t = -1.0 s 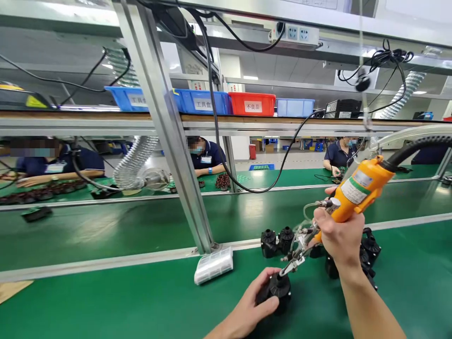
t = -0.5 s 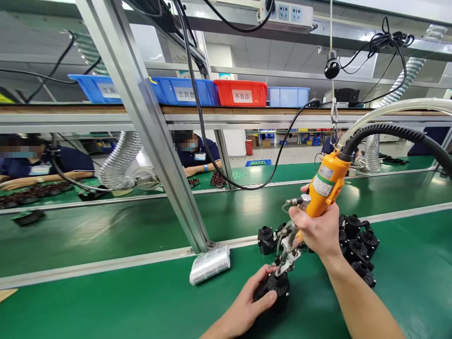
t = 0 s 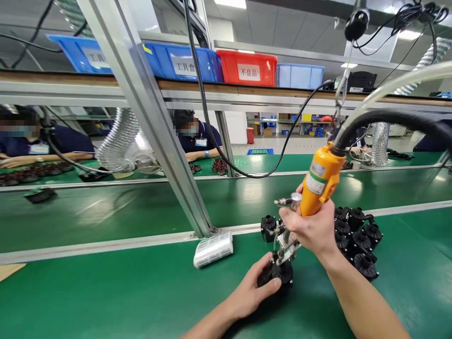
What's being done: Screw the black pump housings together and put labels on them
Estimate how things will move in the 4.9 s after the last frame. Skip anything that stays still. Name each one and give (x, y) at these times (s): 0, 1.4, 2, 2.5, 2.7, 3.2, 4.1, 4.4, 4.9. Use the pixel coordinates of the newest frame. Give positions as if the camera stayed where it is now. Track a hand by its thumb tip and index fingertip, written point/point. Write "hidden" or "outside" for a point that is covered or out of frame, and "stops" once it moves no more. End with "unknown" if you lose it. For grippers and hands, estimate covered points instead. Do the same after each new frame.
orange electric screwdriver: (318, 184) (324, 188) (289, 198) outside outside (406, 179) (330, 185) (306, 193) (375, 187)
black pump housing: (280, 276) (284, 280) (284, 283) (324, 251) stops
black pump housing: (286, 226) (286, 226) (286, 226) (286, 226) (286, 226) (282, 260) (274, 285) stops
left hand: (277, 283)/(278, 260) (293, 301)/(291, 270) (288, 300)/(288, 277) (285, 277)/(284, 250) (283, 248)/(287, 234) (286, 273)/(290, 257) (277, 284)/(275, 264) (280, 284)/(277, 269) (285, 312)/(280, 265)
right hand: (279, 212)/(298, 196) (281, 224)/(295, 198) (250, 242)/(272, 215) outside/(419, 183) (451, 201)/(414, 182) (363, 205)/(361, 184) (290, 213)/(304, 195) (266, 227)/(285, 205) (321, 214)/(339, 193)

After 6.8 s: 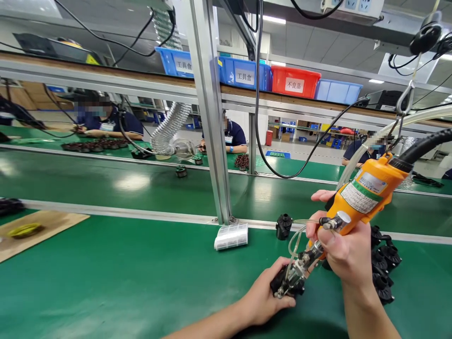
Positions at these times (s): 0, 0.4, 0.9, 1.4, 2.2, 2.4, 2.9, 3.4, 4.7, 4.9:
orange electric screwdriver: (360, 198) (358, 196) (316, 204) outside (423, 198) (391, 194) (379, 190) (368, 192) (379, 195) (375, 193)
black pump housing: (288, 282) (286, 282) (289, 281) (308, 245) stops
black pump housing: (284, 227) (284, 227) (284, 227) (284, 227) (277, 280) (284, 289) (285, 287) (287, 285) (289, 281) (291, 279)
left hand: (299, 309)/(296, 270) (297, 310)/(296, 272) (296, 305)/(298, 279) (284, 275)/(281, 241) (279, 304)/(281, 262) (283, 317)/(287, 267) (285, 311)/(289, 270) (285, 309)/(290, 269) (295, 299)/(294, 266) (295, 298)/(294, 269)
right hand: (311, 229)/(324, 203) (315, 232)/(323, 205) (278, 242)/(293, 222) (411, 227)/(403, 206) (351, 217)/(361, 197) (331, 216)/(342, 198) (324, 216)/(333, 200) (322, 220)/(330, 201) (325, 224)/(336, 202) (318, 224)/(331, 202)

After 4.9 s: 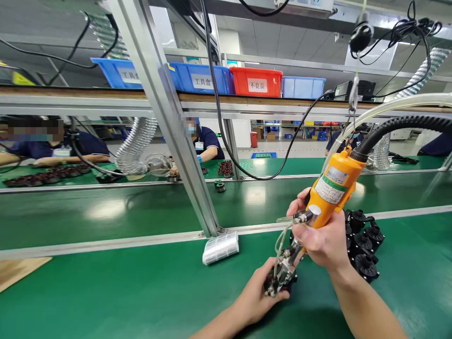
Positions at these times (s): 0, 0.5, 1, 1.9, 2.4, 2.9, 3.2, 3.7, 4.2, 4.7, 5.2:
orange electric screwdriver: (331, 188) (312, 191) (289, 208) outside (441, 194) (424, 199) stops
black pump housing: (281, 280) (279, 279) (276, 282) (278, 284) (265, 259) (270, 263) (270, 254) (282, 235) stops
roll of labels: (221, 248) (221, 248) (221, 248) (221, 248) (221, 248) (220, 252) (227, 260) (220, 263) (220, 261) (221, 261) (225, 259)
left hand: (290, 296)/(287, 268) (292, 297)/(290, 270) (291, 291)/(287, 275) (283, 278)/(282, 265) (275, 264)/(271, 241) (216, 245)/(218, 236) (212, 271)/(228, 238) (214, 258)/(215, 256) (222, 264)/(232, 246) (231, 249)/(234, 237) (232, 244)/(235, 236)
right hand: (289, 225)/(302, 200) (277, 231)/(293, 203) (246, 255)/(273, 229) outside (420, 196)/(424, 197) (343, 262)/(347, 253) (271, 264)/(263, 248) (237, 257)/(237, 248) (236, 253)/(239, 246) (240, 248)/(239, 248) (242, 245)/(241, 247)

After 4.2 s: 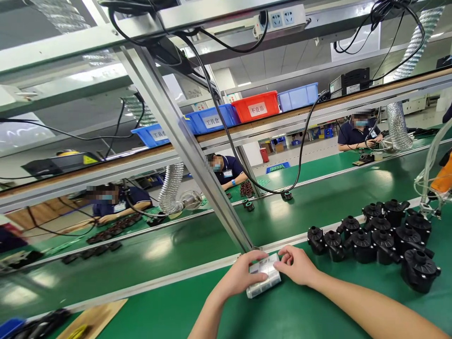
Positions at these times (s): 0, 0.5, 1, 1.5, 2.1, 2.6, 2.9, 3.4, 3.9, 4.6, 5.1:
black pump housing: (335, 246) (335, 246) (335, 246) (335, 246) (335, 246) (335, 246) (335, 246) (335, 246) (335, 246) (333, 243) (309, 269)
black pump housing: (316, 240) (316, 240) (316, 240) (316, 240) (316, 260) (315, 284) (315, 282) (315, 283) (313, 283) (324, 304) (330, 320)
roll of labels: (263, 276) (265, 276) (268, 273) (269, 275) (271, 264) (264, 267) stops
small silver label: hidden hidden hidden hidden (308, 204) (317, 252) (316, 284) (315, 288) (313, 287) hidden hidden
small silver label: hidden hidden hidden hidden (299, 204) (324, 229) (312, 242) (312, 247) (311, 250) (323, 221) (315, 235)
left hand: (266, 278)/(271, 259) (270, 262)/(271, 250) (271, 257)/(271, 249) (275, 262)/(274, 245) (277, 256)/(275, 240) (310, 282)/(311, 257) (307, 275)/(311, 257) (307, 273)/(311, 256) (305, 272)/(309, 256) (314, 320)/(321, 282) (310, 277)/(304, 250)
right hand: (276, 266)/(278, 258) (279, 260)/(278, 260) (280, 257)/(279, 259) (280, 261)/(274, 244) (311, 235)/(298, 208) (325, 257)/(324, 234) (318, 276)/(314, 250) (318, 279)/(314, 252) (320, 282)/(313, 253) (340, 251)/(324, 224) (316, 275)/(314, 240)

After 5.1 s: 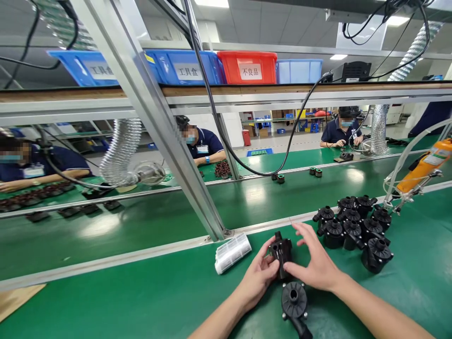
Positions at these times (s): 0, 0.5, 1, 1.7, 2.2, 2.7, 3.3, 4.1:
black pump housing: (281, 255) (282, 255) (282, 254) (281, 254) (281, 255) (266, 286) (265, 302) (265, 302)
roll of labels: (233, 253) (233, 253) (233, 253) (233, 253) (233, 253) (234, 252) (240, 259) (249, 254)
small silver label: (292, 223) (284, 261) (284, 259) (283, 259) (283, 261) hidden hidden hidden
left hand: (281, 263)/(278, 237) (279, 258)/(277, 237) (280, 259)/(277, 236) (281, 259)/(278, 236) (278, 261)/(276, 236) (239, 242)/(243, 233) (240, 252)/(247, 244) (247, 238)/(251, 236)
right hand: (288, 261)/(290, 228) (284, 249)/(287, 260) (285, 249)/(288, 261) (286, 253)/(288, 260) (285, 256)/(290, 239) (291, 293)/(274, 262) (253, 245)/(250, 241) (259, 234)/(257, 236)

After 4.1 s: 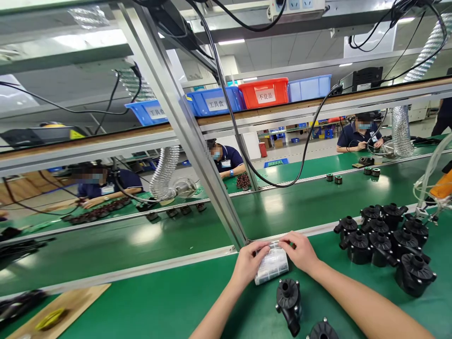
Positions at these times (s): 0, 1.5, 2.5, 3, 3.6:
black pump housing: (359, 248) (359, 248) (310, 280) (307, 280) (306, 281)
small silver label: hidden hidden (317, 245) (311, 285) (307, 286)
small silver label: hidden (316, 213) (318, 222) (313, 234) (308, 237)
left hand: (270, 247)/(272, 244) (274, 244)/(273, 235) (302, 285)/(307, 253) (299, 275)/(303, 250) (299, 274)/(303, 250)
right hand: (280, 243)/(279, 245) (319, 239)/(316, 215) (316, 281)/(320, 234) (315, 278)/(320, 238) (315, 282)/(314, 246)

